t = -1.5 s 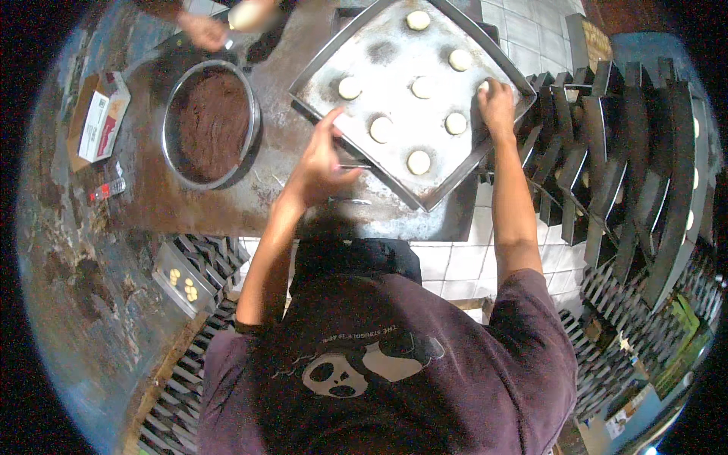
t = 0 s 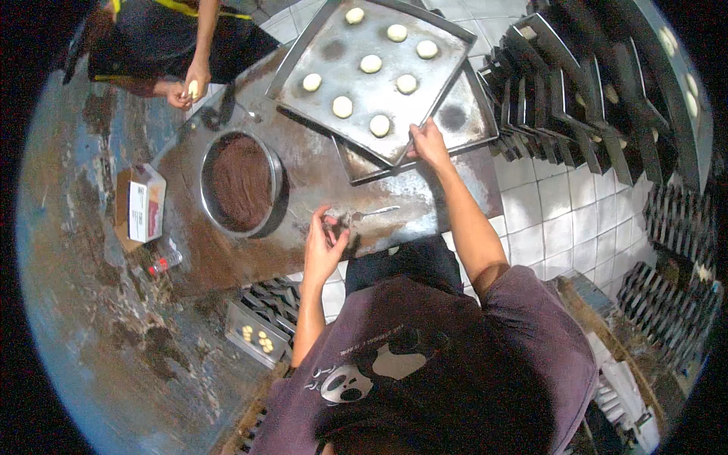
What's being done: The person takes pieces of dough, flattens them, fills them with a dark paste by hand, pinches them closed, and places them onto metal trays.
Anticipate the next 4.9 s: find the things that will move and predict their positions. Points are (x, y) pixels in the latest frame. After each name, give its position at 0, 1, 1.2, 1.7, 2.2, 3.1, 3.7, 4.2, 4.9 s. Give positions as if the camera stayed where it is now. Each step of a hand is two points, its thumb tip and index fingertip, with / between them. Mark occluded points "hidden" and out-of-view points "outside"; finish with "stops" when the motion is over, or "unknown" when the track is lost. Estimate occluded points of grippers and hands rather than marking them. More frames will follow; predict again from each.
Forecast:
metal spoon: (375, 212) (375, 212) (375, 212) hidden hidden (364, 205) (263, 186) (277, 193) (286, 222)
pale dough ball: hidden (442, 112) (467, 112) (336, 198) (262, 238) (268, 245) (241, 266) (238, 267) (225, 250)
left hand: (347, 233)/(328, 208) (337, 256)/(324, 239) (350, 242)/(338, 222) (334, 196)/(336, 184) (228, 225)/(259, 225) (274, 250)/(259, 236) (247, 268)/(244, 259) (246, 265)/(236, 260) (235, 248)/(227, 242)
right hand: (415, 126)/(419, 132) (445, 110)/(454, 109) (465, 117)/(472, 110) (354, 214)/(344, 183) (264, 240)/(268, 231) (363, 201)/(366, 194) (273, 182)/(265, 181) (276, 194)/(273, 192) (294, 232)/(287, 226)

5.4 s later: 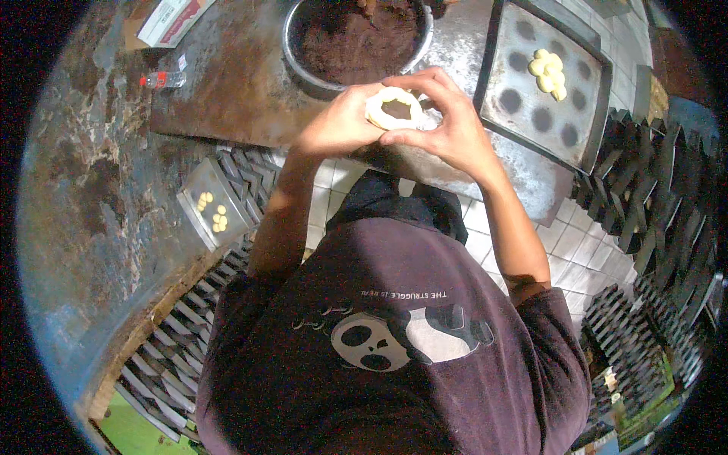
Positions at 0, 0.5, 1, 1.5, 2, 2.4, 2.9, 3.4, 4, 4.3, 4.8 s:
pale dough ball: (395, 109) (480, 125) (528, 132) (533, 118) (543, 105) (538, 110) (520, 104) (507, 101) stops
pale dough ball: hidden hidden hidden hidden hidden hidden hidden (545, 82) (540, 86) (522, 100) (486, 96)
left hand: (405, 139)/(409, 110) (480, 125)/(487, 105) (523, 132)/(522, 118) (547, 115)/(533, 88) (561, 119)/(552, 78) (535, 120)/(538, 83) (442, 155)/(421, 116) (424, 164)/(407, 135) (469, 131)/(456, 107) (507, 75)/(516, 89) (442, 58)/(457, 65)
right hand: (391, 132)/(397, 90) (485, 152)/(503, 90) (541, 151)/(547, 109) (545, 129)/(530, 104) (557, 163)/(541, 141) (537, 119)/(537, 99) (491, 112)/(494, 84) (509, 89)/(505, 74) (538, 87)/(536, 82) (521, 117)/(516, 101) (490, 66)/(479, 72)

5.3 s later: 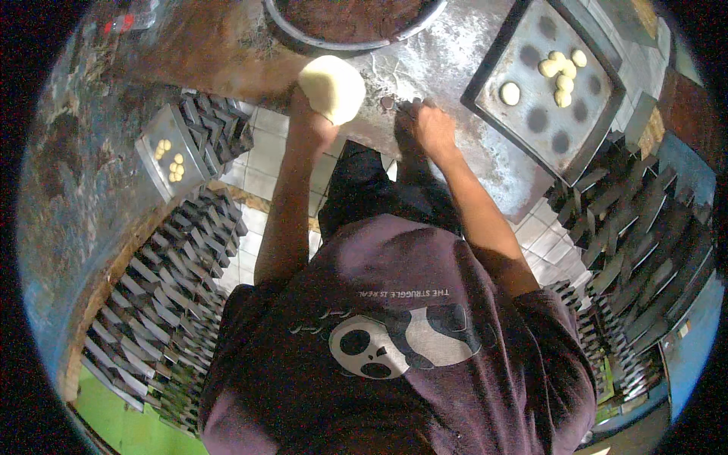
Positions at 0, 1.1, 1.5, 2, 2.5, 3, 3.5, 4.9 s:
metal spoon: (403, 105) (373, 29) (330, 42) (404, 92) hidden hidden hidden hidden
pale dough ball: (332, 89) (261, 76) (287, 66) (324, 70) (454, 142) (507, 162) (537, 144) (543, 125)
left hand: (349, 107)/(329, 74) (279, 78)/(274, 65) (314, 72)/(293, 52) (353, 75)/(338, 68) (458, 169)/(457, 138) (500, 154)/(505, 140) (554, 143)/(551, 120) (523, 137)/(536, 86)
right hand: (406, 116)/(419, 111) (385, 42)/(372, 21) (355, 41)/(347, 37) (427, 118)/(424, 103) (449, 172)/(462, 120) (504, 190)/(536, 137) (545, 166)/(544, 136) (541, 130)/(545, 118)

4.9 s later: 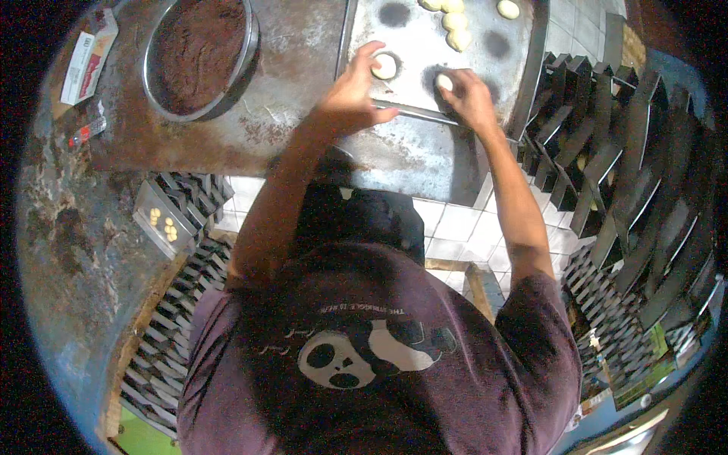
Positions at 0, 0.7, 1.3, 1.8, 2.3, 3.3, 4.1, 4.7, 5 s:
metal spoon: hidden (326, 143) hidden hidden (337, 132) (227, 84) (268, 136) (359, 149) (359, 149)
pale dough ball: (458, 40) (455, 40) (311, 109) (217, 156) (210, 168) (152, 181) (192, 156) (253, 171) (247, 172)
left hand: (392, 110)/(377, 46) (285, 159)/(266, 131) (286, 71)/(326, 86) (204, 111)/(220, 116) (235, 159)/(231, 144) (175, 170)/(167, 163) (221, 144)/(214, 134) (293, 175)/(293, 141) (285, 178)/(275, 140)
right hand: (443, 89)/(445, 72) (460, 52)/(460, 34) (322, 125)/(324, 101) (220, 99)/(231, 105) (333, 141)/(338, 130) (226, 88)/(224, 79) (295, 153)/(278, 142) (267, 177)/(263, 139) (264, 180)/(278, 143)

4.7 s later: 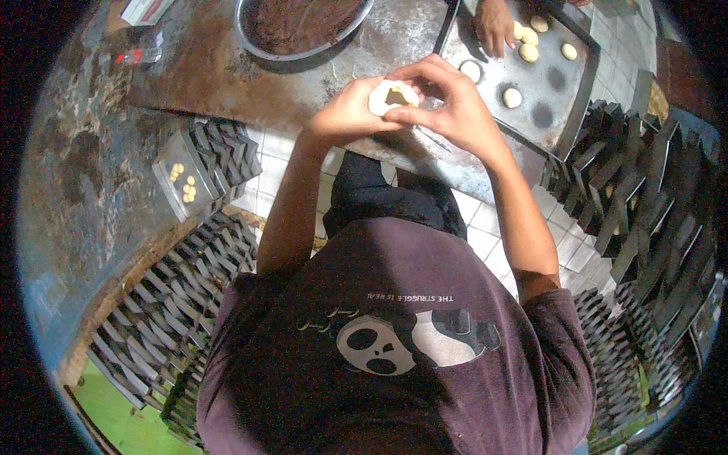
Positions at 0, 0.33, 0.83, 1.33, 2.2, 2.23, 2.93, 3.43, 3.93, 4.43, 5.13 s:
pale dough ball: (394, 99) (394, 94) (409, 83) (416, 81) (523, 64) (530, 63) (590, 124) (543, 117) stops
pale dough ball: (529, 52) (529, 52) (529, 52) (529, 52) (529, 52) (529, 52) (529, 52) (529, 52) (529, 52) (514, 54) (443, 68)
left hand: (406, 126)/(412, 97) (403, 124)/(400, 89) (410, 83)/(416, 67) (419, 86)/(420, 69) (545, 89)/(533, 41) (549, 89)/(537, 41) (568, 138)/(589, 104) (435, 107)/(440, 50) (365, 130)/(346, 81) (407, 79)/(400, 55) (420, 29)/(446, 45)
right hand: (396, 113)/(399, 80) (400, 111)/(412, 88) (414, 108)/(432, 49) (437, 86)/(434, 57) (491, 66)/(486, 50) (499, 68)/(491, 52) (569, 130)/(582, 111) (531, 117)/(550, 108) (534, 94)/(551, 86) (514, 53)/(519, 56) (453, 23)/(444, 41)

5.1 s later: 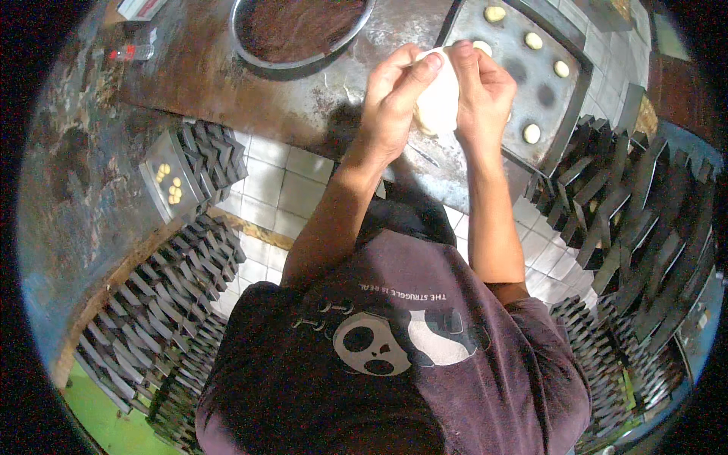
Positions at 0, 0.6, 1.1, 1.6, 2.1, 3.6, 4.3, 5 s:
metal spoon: (421, 154) (411, 147) (314, 40) (320, 47) (312, 53) (420, 163) hidden hidden
pale dough ball: (438, 93) (313, 114) (229, 105) (218, 99) (223, 94) (385, 131) (404, 123) (414, 107)
left hand: (418, 51)/(442, 68) (333, 119)/(326, 106) (251, 108)/(246, 100) (240, 102)/(234, 92) (250, 97)/(238, 89) (390, 156)/(392, 116) (399, 112)/(411, 107) (409, 94)/(419, 85)
right hand: (451, 46)/(440, 63) (416, 149)/(424, 141) (324, 44)/(318, 40) (334, 58)/(334, 50) (320, 53)/(317, 48) (403, 130)/(399, 113) (394, 142)/(391, 77) (411, 126)/(415, 71)

